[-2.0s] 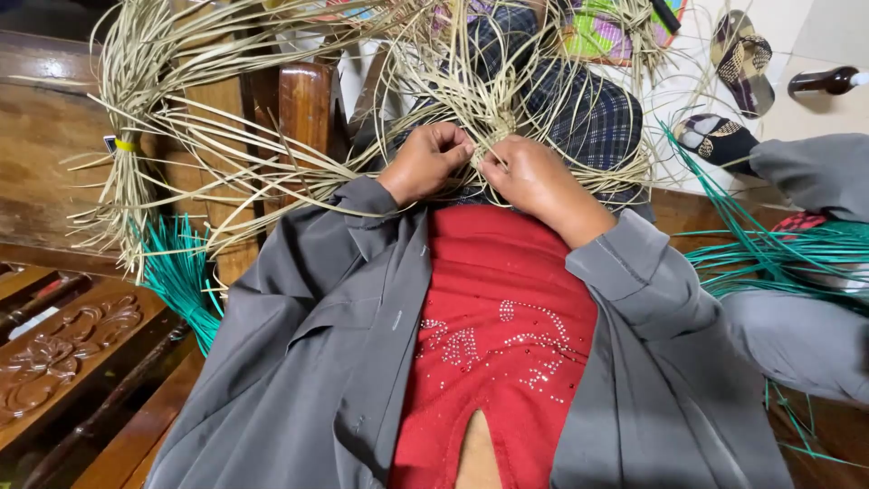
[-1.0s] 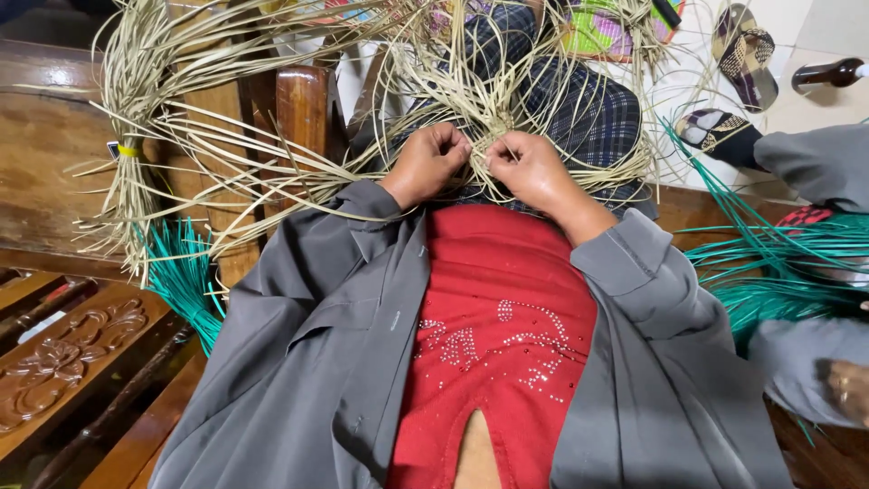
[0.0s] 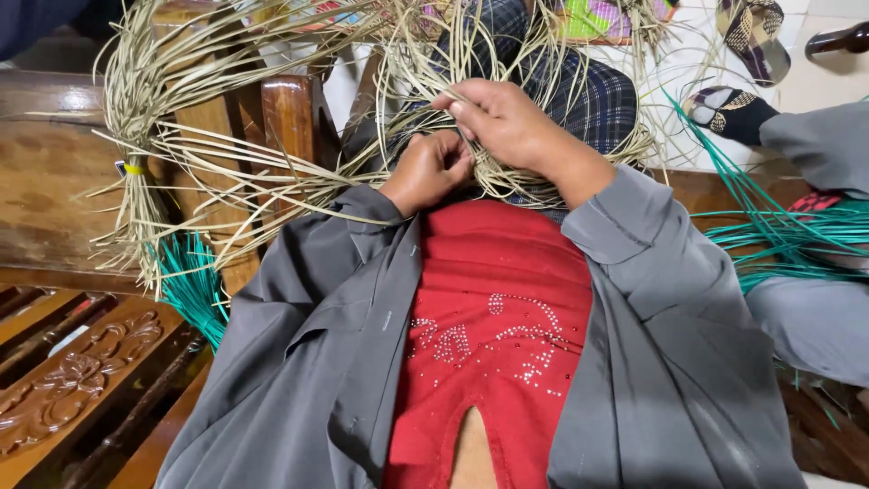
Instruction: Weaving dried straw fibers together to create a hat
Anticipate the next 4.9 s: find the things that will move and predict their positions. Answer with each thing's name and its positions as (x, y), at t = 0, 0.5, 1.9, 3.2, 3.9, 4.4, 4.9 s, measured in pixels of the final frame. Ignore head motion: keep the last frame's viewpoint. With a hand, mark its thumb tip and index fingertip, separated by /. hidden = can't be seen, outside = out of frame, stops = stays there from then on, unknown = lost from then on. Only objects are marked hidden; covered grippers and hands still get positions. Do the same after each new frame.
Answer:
left hand: (470, 158)/(458, 169) (466, 153)/(466, 155) (468, 141)/(460, 148) (473, 148)/(470, 147) (472, 146)/(472, 148) (474, 150)/(476, 147) (474, 139)/(472, 145)
right hand: (452, 106)/(433, 108) (469, 147)/(468, 143) (482, 147)/(492, 163) (483, 143)/(476, 134) (470, 132)/(469, 120) (474, 142)/(485, 137) (469, 156)/(482, 158)

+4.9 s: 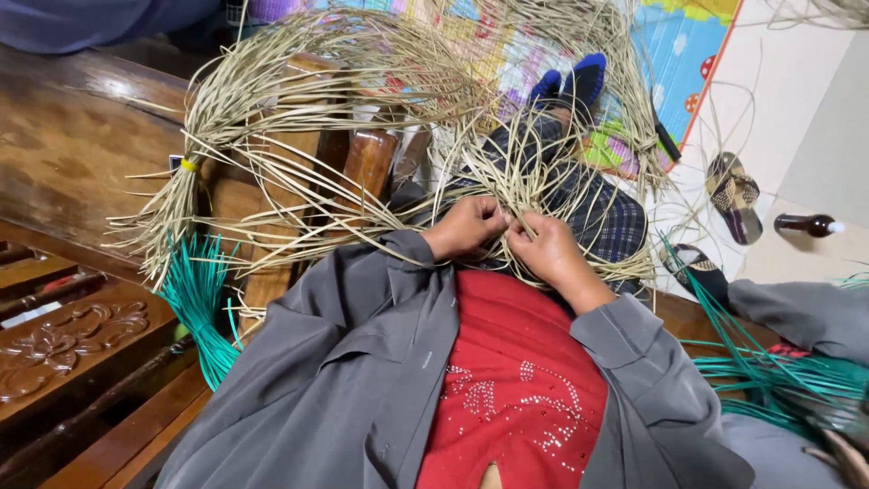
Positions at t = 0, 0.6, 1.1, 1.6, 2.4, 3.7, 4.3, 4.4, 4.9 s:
left hand: (507, 219)/(504, 224) (511, 223)/(508, 226) (511, 219)/(510, 217) (510, 224)/(508, 222) (515, 222)/(513, 213) (517, 215)/(521, 214) stops
right hand: (504, 232)/(514, 236) (511, 245)/(522, 249) (525, 238)/(527, 238) (536, 210)/(527, 195) (520, 213)/(522, 204) (515, 220)/(523, 213) (529, 240)/(547, 250) (519, 242)/(541, 250) (524, 237)/(515, 226)

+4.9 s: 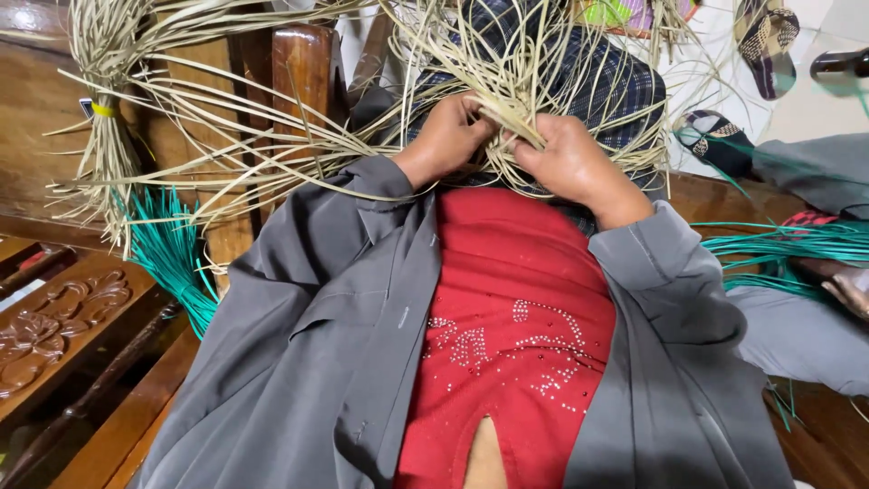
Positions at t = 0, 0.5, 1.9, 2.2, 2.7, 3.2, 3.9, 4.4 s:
partly woven straw hat: (505, 125) (517, 129) (510, 115) (503, 91) (485, 72) (490, 79) (496, 74) (519, 95)
left hand: (494, 123)/(508, 116) (493, 131)/(489, 132) (514, 108)/(510, 116) (491, 101)/(491, 95) (480, 90)/(470, 92) (482, 99)/(479, 101) (509, 94)/(499, 107) (522, 103)/(506, 110)
right hand: (510, 146)/(499, 134) (522, 108)/(524, 114) (512, 152)/(518, 149) (503, 134)/(507, 132) (508, 103)/(501, 99) (494, 99)/(497, 99) (486, 127)/(494, 117) (399, 189)/(407, 182)

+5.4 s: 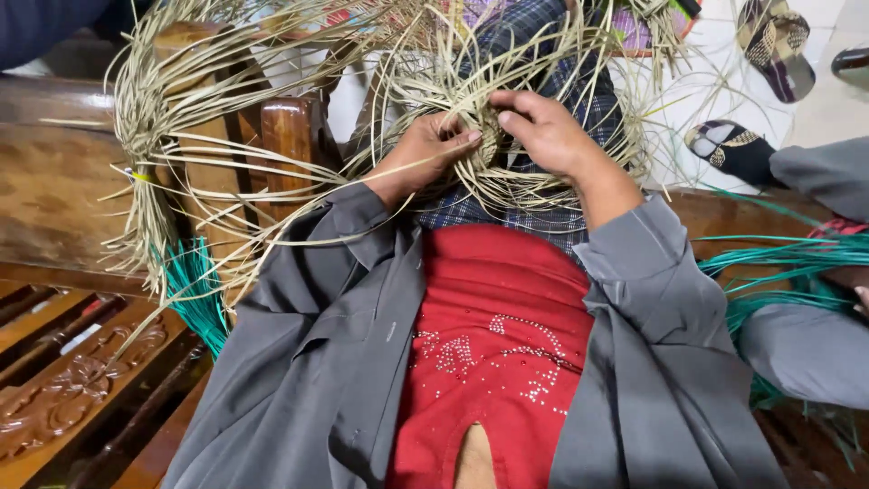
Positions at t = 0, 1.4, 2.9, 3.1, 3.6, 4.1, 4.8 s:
partly woven straw hat: (481, 129) (475, 131) (469, 147) (476, 144) (461, 139) (464, 138) (467, 143)
left hand: (480, 136)/(472, 144) (446, 165)/(439, 170) (450, 159)/(445, 172) (445, 155)/(437, 166) (431, 158)/(432, 164) (437, 156)/(439, 161) (220, 328)/(235, 321)
right hand: (503, 119)/(490, 98) (481, 135)/(482, 103) (462, 152)/(467, 118) (500, 132)/(507, 90) (459, 189)/(454, 164) (453, 194)/(433, 159) (458, 191)/(440, 152)

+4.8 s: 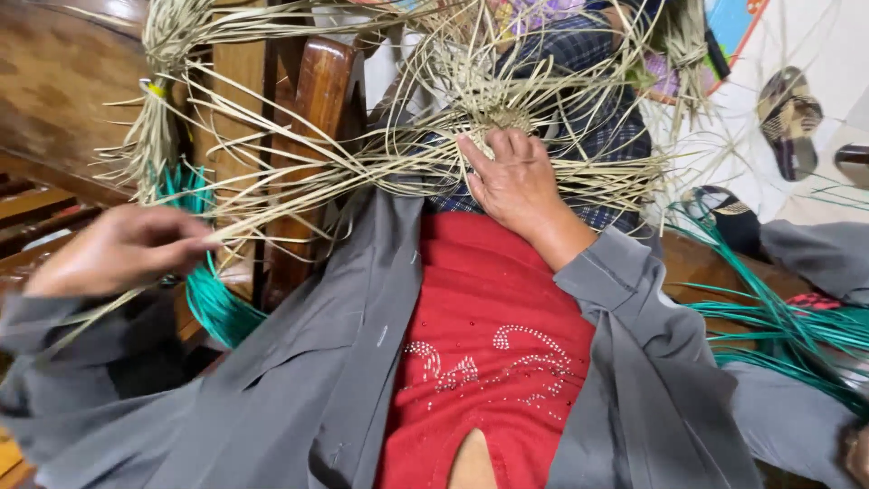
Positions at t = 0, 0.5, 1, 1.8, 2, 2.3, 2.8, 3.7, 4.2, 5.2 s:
left hand: (203, 251)/(220, 249) (325, 208)/(339, 192) (453, 142)/(439, 138) (452, 135)/(448, 140) (460, 134)/(457, 139) (472, 138)/(468, 138) (468, 141)/(464, 141) (470, 146)/(480, 139) (478, 142)/(483, 138) (480, 150)/(483, 153)
right hand: (469, 178)/(461, 135) (467, 178)/(462, 143) (471, 176)/(466, 142) (471, 177)/(468, 131) (476, 173)/(470, 133) (547, 119)/(549, 99) (523, 141)/(514, 117) (495, 159)/(477, 132) (518, 145)/(492, 122) (476, 105)/(474, 105)

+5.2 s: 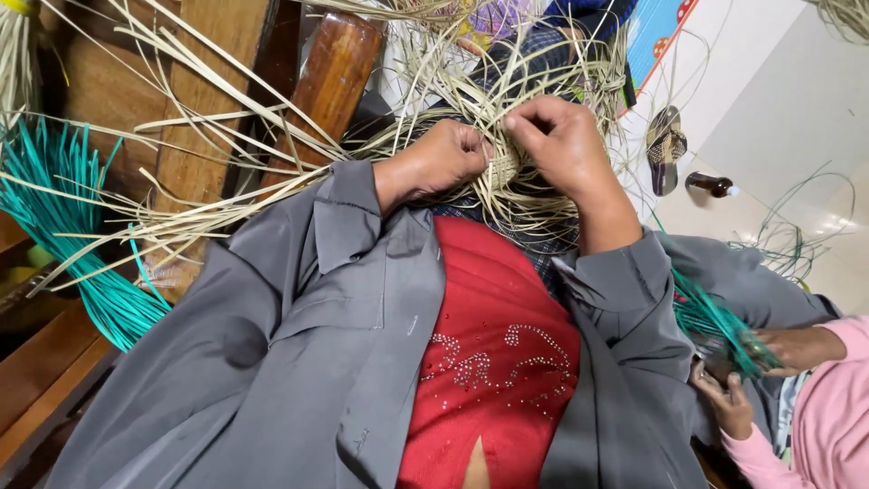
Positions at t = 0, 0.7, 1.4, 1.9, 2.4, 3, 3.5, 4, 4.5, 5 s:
right hand: (505, 124)/(502, 123) (490, 144)/(493, 139) (496, 203)/(502, 206) (493, 201)/(499, 203) (515, 179)/(519, 177) (510, 193)/(510, 186) (514, 183)/(515, 182) (500, 185)/(507, 185) stops

